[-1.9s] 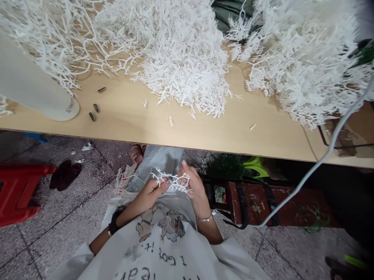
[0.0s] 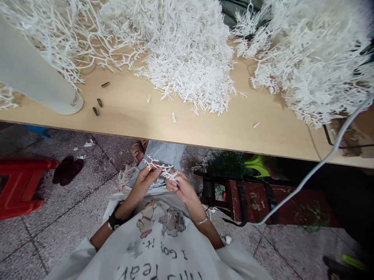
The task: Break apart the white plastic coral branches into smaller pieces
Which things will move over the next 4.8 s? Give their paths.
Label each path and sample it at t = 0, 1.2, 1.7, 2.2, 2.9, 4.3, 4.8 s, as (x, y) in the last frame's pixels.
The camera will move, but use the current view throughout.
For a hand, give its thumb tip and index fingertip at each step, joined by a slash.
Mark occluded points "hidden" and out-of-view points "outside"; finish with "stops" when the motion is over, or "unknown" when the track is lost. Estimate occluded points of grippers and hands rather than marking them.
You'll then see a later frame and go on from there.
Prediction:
bare white plastic coral branch: (163, 169) (164, 177) (162, 176) (179, 181) (160, 171) (155, 179) (154, 178)
left hand: (161, 170)/(161, 170) (165, 172)/(166, 176) (156, 168)/(154, 180) (160, 177)/(158, 192) (158, 172)/(154, 182) (137, 159)/(137, 183) (140, 157)/(138, 181)
right hand: (168, 171)/(168, 177) (164, 169)/(159, 181) (165, 167)/(167, 179) unknown

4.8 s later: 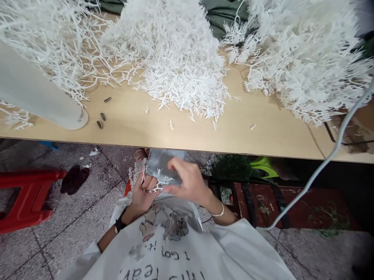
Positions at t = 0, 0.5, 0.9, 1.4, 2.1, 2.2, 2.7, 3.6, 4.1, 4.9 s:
bare white plastic coral branch: (157, 184) (164, 192) (170, 192) (154, 184) (155, 187) (157, 189) (155, 191) (149, 191) (128, 149) (147, 129)
left hand: (142, 165)/(142, 189) (155, 171)/(146, 193) (157, 177)/(146, 197) (140, 167)/(135, 190) (139, 169)/(135, 193) (139, 168)/(136, 193) (142, 173)/(136, 194) (126, 176)/(129, 199) (111, 142)/(107, 176) (131, 122)/(137, 149)
right hand: (166, 176)/(171, 171) (164, 182)/(178, 191) (177, 174)/(179, 192) outside/(303, 192) (191, 142)/(192, 144) (173, 166)/(179, 164) (166, 185)/(167, 189) (340, 123)/(326, 94) (233, 119)/(248, 113) unknown

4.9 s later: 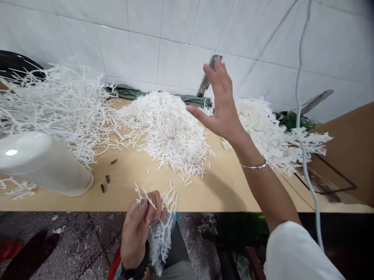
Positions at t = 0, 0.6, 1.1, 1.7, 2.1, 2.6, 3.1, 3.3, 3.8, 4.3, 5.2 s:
bare white plastic coral branch: (157, 204) (170, 203) (164, 197) (165, 200) (163, 194) (163, 192) (161, 192) stops
heap of small white plastic sprigs: (168, 131) (165, 134) (164, 130) (162, 135) (160, 128) (165, 134) stops
left hand: (144, 199)/(147, 227) (162, 184)/(153, 207) (163, 179)/(152, 206) (158, 182)/(152, 211) (158, 181)/(151, 210) (158, 178)/(152, 207) (158, 177)/(149, 206) (157, 177)/(149, 205) (156, 180)/(149, 209) stops
right hand: (188, 107)/(202, 65) (162, 125)/(169, 113) (164, 98)/(170, 83) (150, 116)/(159, 106) (162, 83)/(166, 58) (160, 121)/(165, 107) (170, 110)/(182, 113) (177, 114)/(186, 114) (186, 155)/(182, 140) (177, 96)/(183, 88) (175, 154)/(147, 151)

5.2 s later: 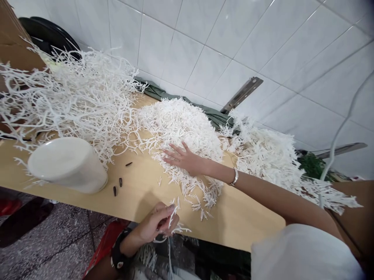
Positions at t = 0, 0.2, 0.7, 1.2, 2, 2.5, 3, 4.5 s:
heap of small white plastic sprigs: (184, 144) (184, 143) (185, 144) (183, 143) (180, 132) (178, 125) (178, 128) (184, 125)
right hand: (188, 169)/(162, 160) (186, 163)/(169, 151) (190, 110)/(192, 96) (201, 135)/(201, 114) (187, 149)/(202, 132) (196, 98)/(205, 85) (199, 149)/(199, 134) (181, 150)/(174, 148)

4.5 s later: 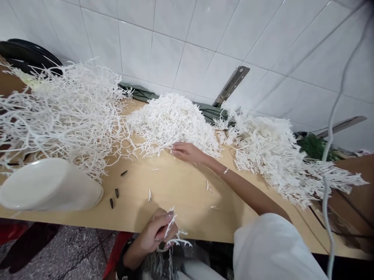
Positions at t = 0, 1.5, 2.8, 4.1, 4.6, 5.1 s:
bare white plastic coral branch: (174, 233) (187, 235) (202, 209) outside outside outside
leafy white plastic coral branch: hidden hidden (187, 256) outside outside hidden
heap of small white plastic sprigs: (172, 126) (177, 126) (179, 130) stops
left hand: (171, 212)/(155, 238) (190, 223)/(169, 250) (188, 213)/(193, 210) (135, 214)/(139, 257) unknown
right hand: (175, 152)/(169, 151) (166, 143)/(171, 125) (220, 202)/(214, 217) outside outside outside

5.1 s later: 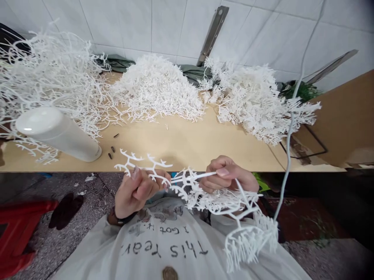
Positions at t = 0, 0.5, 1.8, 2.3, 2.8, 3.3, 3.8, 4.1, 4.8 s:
leafy white plastic coral branch: (231, 210) (255, 183) (179, 146) (161, 149) (157, 157) (154, 157) (160, 150) (159, 150) (146, 159)
left hand: (139, 169)/(130, 197) (149, 173)/(165, 152) (180, 143)/(182, 137) (154, 152)/(161, 144) (152, 160)/(159, 151) (186, 179)/(188, 164) (179, 170)/(182, 156) (174, 165)/(181, 155) (176, 166)/(182, 156)
right hand: (216, 173)/(230, 178) (248, 136)/(244, 159) unknown

